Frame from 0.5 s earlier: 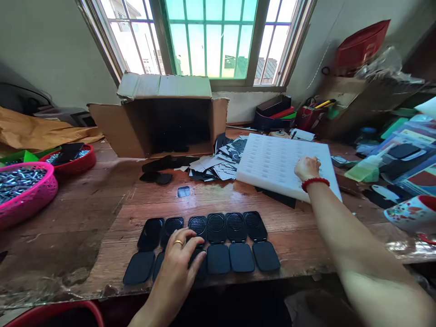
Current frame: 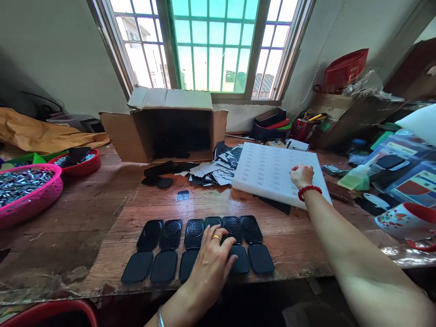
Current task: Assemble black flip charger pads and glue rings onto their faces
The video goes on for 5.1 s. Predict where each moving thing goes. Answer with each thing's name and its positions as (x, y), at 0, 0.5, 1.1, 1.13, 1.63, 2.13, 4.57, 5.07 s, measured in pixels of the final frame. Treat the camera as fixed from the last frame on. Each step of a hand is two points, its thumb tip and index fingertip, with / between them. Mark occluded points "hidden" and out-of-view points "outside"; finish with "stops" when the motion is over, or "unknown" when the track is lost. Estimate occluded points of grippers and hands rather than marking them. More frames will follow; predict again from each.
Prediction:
thin silver ring: hidden hidden (258, 204) (256, 207) (249, 223) stops
left hand: (230, 256)/(236, 243) (264, 265)/(257, 243) (261, 265)/(257, 242) (261, 264)/(257, 242) (262, 262)/(256, 241) (262, 264)/(257, 243) (240, 261)/(233, 242) (237, 261)/(233, 243)

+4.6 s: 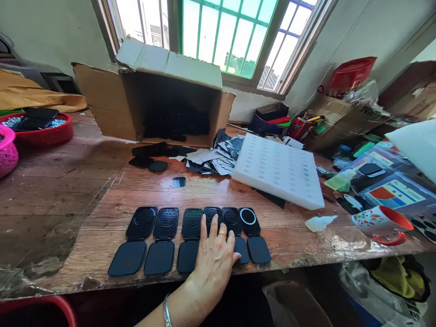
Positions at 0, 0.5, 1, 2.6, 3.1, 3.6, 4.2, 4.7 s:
thin silver ring: hidden (333, 244) (236, 216) (231, 216) stops
left hand: (239, 252)/(232, 233) (237, 252)/(233, 234) (233, 252)/(233, 231) (238, 248)/(236, 229) (242, 244)/(238, 225) (239, 242)/(237, 224) (190, 249)/(193, 232) (212, 252)/(212, 231)

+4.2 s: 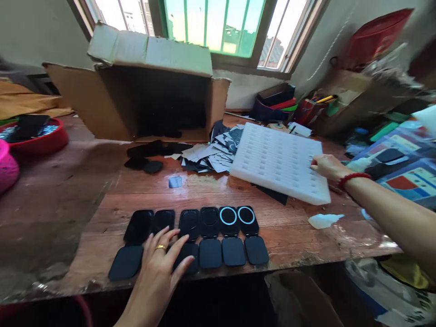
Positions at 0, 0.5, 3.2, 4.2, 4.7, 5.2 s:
thin silver ring: hidden (285, 169) hidden (208, 217) stops
left hand: (184, 253)/(187, 236) (207, 255)/(206, 233) (207, 252)/(208, 233) (208, 249)/(209, 234) stops
right hand: (305, 163)/(311, 170) (288, 167)/(289, 164) unknown

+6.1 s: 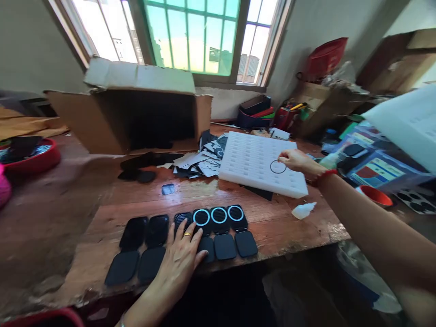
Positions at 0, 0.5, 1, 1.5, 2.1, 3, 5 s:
thin silver ring: (278, 166) (193, 212) (180, 220) stops
thin silver ring: hidden hidden hidden hidden hidden (279, 155) (160, 224)
left hand: (202, 246)/(202, 230) (182, 252)/(180, 236) (183, 254)/(180, 238) (183, 253)/(182, 237) (181, 247)/(182, 231) (184, 246)/(186, 232) (175, 231)/(177, 217)
right hand: (275, 161)/(276, 164) (195, 209)/(199, 212) (187, 222)/(186, 229) (188, 229)/(186, 234) (260, 160)/(259, 164) (278, 152)/(285, 152) (294, 167)/(294, 168)

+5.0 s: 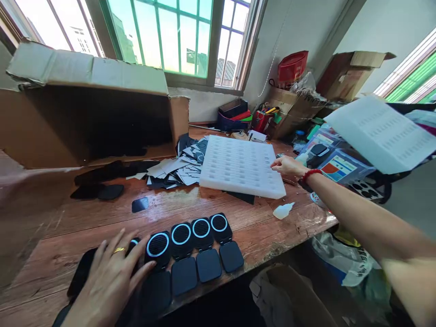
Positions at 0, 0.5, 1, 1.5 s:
thin silver ring: hidden (270, 168) (254, 171) hidden
left hand: (148, 257)/(151, 239) (218, 202)/(220, 183) (185, 228)/(184, 205) (74, 307)/(87, 284)
right hand: (272, 169)/(273, 171) (270, 166)/(276, 166) (259, 170)/(261, 171) (119, 253)/(122, 259)

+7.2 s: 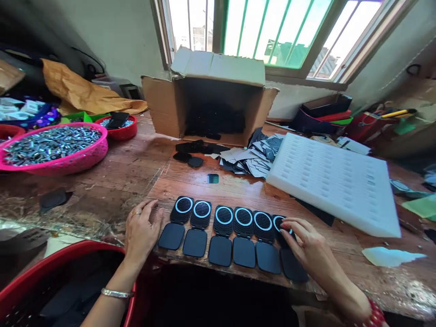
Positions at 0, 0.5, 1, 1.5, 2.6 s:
right hand: (284, 229)/(279, 228) (241, 178)/(241, 182) (206, 170)/(206, 170) (188, 170)/(192, 164) (253, 150)/(250, 152)

